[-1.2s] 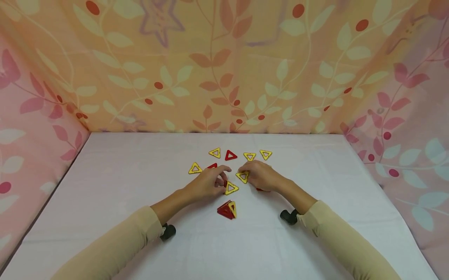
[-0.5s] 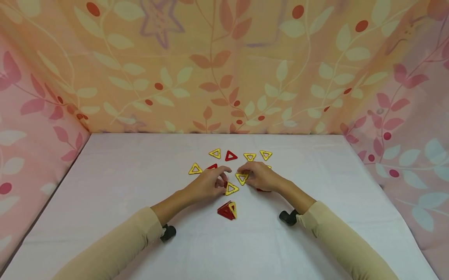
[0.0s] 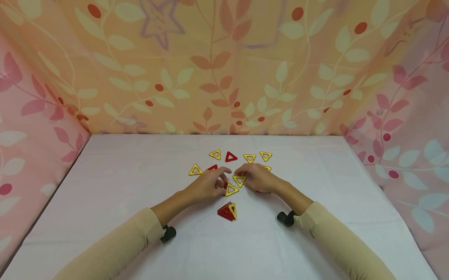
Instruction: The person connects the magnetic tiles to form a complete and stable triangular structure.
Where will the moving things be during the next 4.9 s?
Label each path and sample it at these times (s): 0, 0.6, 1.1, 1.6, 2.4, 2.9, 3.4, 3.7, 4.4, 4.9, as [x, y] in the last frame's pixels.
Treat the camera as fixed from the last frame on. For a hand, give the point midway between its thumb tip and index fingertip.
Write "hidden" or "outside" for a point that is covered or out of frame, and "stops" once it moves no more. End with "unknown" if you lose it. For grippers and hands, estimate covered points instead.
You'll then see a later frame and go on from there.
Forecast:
yellow triangular magnetic tile: [239, 180] [238, 181] [238, 181] [236, 181] [234, 182] [234, 181] [233, 182] [233, 184] stops
right hand: [238, 179] [237, 180] [237, 180] [235, 180] [234, 181] [233, 181] [233, 179] [232, 182] [232, 186] [231, 187]

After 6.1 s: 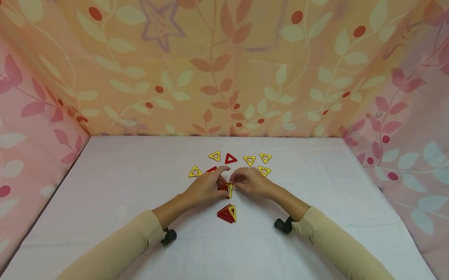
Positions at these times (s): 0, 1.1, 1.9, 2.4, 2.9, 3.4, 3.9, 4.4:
yellow triangular magnetic tile: [265, 171] [264, 171] [255, 176] [250, 181] [246, 185] [244, 186] [240, 189] [237, 191]
right hand: [232, 184] [266, 171] [254, 176] [248, 182] [244, 186] [241, 187] [238, 190] [238, 191]

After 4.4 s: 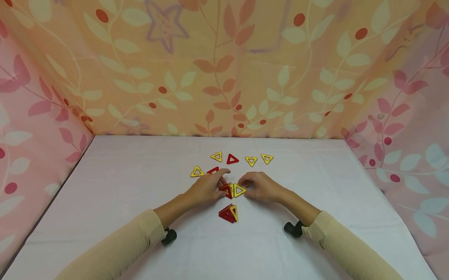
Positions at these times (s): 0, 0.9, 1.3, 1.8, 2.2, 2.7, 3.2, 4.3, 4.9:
right hand: [240, 191] [238, 190] [237, 190] [237, 190] [237, 189] [236, 188] [232, 188] [229, 189] [234, 186]

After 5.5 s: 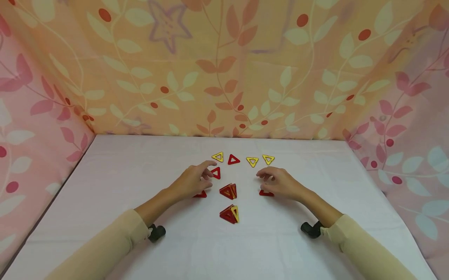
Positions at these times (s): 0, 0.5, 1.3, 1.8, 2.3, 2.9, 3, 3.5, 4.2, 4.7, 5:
red triangular magnetic tile: [266, 192] [266, 192] [266, 189] [264, 187] [260, 184] [253, 180] [251, 180] [247, 178] [242, 176] stops
red triangular magnetic tile: [215, 173] [215, 173] [215, 173] [216, 172] [216, 173] [217, 174] [217, 174] [220, 175] [224, 175] [227, 175] [228, 175]
left hand: [214, 176] [208, 182] [213, 174] [216, 169] [217, 169] [218, 169] [218, 169] [222, 170] [225, 171] stops
right hand: [258, 183] [263, 188] [261, 190] [260, 188] [256, 185] [249, 180] [248, 180] [243, 178] [238, 176] stops

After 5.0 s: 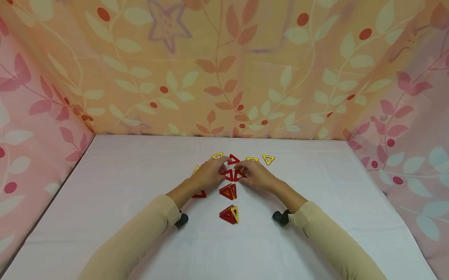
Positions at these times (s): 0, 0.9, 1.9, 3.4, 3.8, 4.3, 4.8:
red triangular magnetic tile: [199, 194] [199, 194] [199, 194] [199, 193] [202, 190] [210, 185] [215, 182]
left hand: [228, 170] [229, 171] [229, 170] [197, 189] [202, 186] [210, 181] [216, 179]

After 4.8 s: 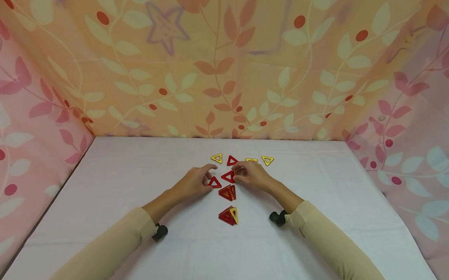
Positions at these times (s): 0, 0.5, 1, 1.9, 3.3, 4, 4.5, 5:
red triangular magnetic tile: [215, 183] [218, 181] [220, 180] [223, 182] [224, 181] stops
left hand: [215, 180] [218, 178] [220, 178] [220, 179] [223, 180] [223, 178] stops

